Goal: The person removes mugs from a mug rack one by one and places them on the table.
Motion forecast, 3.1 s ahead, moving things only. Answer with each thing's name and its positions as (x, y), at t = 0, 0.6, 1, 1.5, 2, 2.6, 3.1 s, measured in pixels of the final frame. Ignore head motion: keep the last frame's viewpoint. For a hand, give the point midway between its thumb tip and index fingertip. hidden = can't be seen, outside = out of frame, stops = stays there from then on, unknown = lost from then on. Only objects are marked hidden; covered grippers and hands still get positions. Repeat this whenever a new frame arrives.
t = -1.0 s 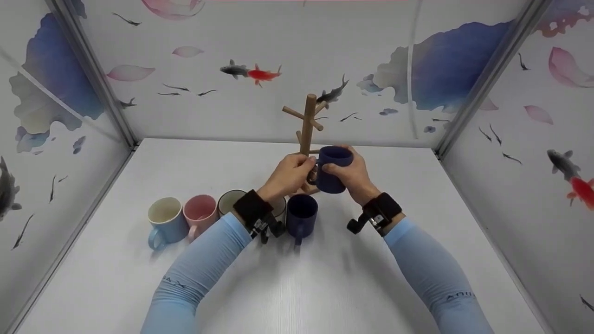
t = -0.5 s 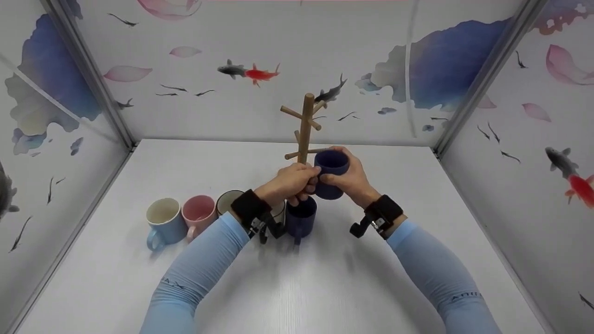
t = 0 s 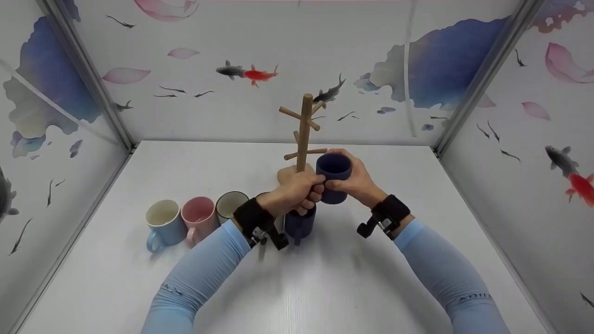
dark blue mug: (333, 178) (335, 186) (334, 184) (342, 190) (341, 198) (336, 210) (335, 212)
left hand: (325, 187) (328, 196) (331, 198) (344, 207) (351, 218) (346, 229) (344, 232)
right hand: (330, 171) (336, 185) (349, 185) (361, 182) (360, 185) (359, 190) (360, 191)

